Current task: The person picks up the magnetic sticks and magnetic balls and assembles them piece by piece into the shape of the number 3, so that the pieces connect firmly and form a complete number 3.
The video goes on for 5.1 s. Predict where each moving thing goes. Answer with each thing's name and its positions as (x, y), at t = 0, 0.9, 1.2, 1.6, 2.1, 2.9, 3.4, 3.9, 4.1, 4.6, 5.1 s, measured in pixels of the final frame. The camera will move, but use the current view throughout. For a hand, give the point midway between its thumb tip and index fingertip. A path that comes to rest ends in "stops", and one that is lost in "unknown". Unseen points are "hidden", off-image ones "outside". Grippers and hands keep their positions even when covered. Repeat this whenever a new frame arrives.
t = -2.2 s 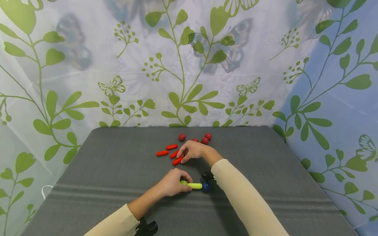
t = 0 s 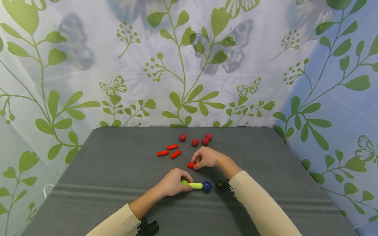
red magnetic stick: (193, 166) (200, 167) (201, 167) (203, 168) (204, 170) (206, 172) stops
right hand: (195, 168) (203, 170) (205, 170) (206, 170) (207, 171) stops

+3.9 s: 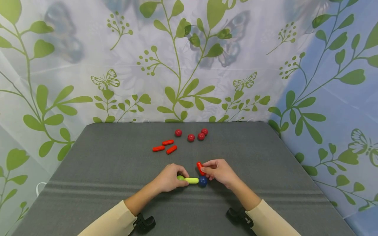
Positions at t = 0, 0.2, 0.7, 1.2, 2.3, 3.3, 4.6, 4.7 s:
right hand: (204, 169) (204, 170) (204, 168) (205, 168) (210, 144) (210, 134) (208, 131) (208, 131)

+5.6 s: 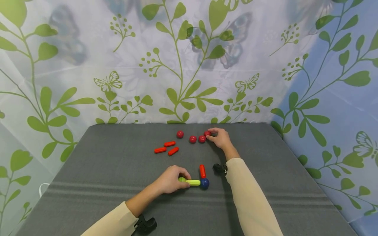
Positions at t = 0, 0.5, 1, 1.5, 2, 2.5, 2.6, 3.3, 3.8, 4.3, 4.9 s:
red magnetic ball: (208, 134) (209, 136) (211, 139) (211, 143) (208, 150) (203, 157) (202, 157) (201, 159) (200, 160) stops
right hand: (210, 134) (212, 136) (213, 139) (214, 143) (209, 151) (205, 157) (205, 157) (203, 160) (203, 162) stops

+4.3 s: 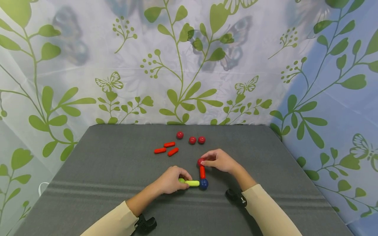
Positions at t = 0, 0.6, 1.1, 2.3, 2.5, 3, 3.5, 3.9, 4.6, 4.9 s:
left hand: (193, 185) (193, 186) (193, 186) (193, 185) (191, 181) (180, 168) (175, 158) (173, 154) stops
right hand: (203, 163) (204, 163) (207, 162) (207, 170) (206, 171) stops

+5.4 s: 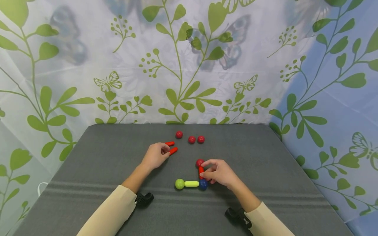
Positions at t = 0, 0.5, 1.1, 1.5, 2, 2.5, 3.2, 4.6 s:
red magnetic stick: (173, 151) (173, 151) (173, 150) (174, 150) (173, 150) (176, 151) (180, 150) (191, 153)
left hand: (171, 153) (172, 153) (175, 152) (176, 152) (176, 153) (178, 153) (183, 151) (193, 154)

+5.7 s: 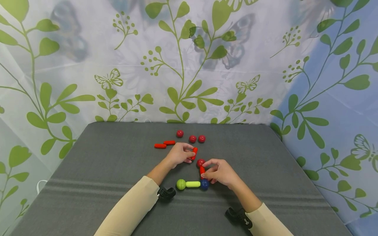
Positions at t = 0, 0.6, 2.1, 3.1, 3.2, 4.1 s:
left hand: (197, 152) (200, 153) (201, 151) (202, 152) (202, 152) (188, 143)

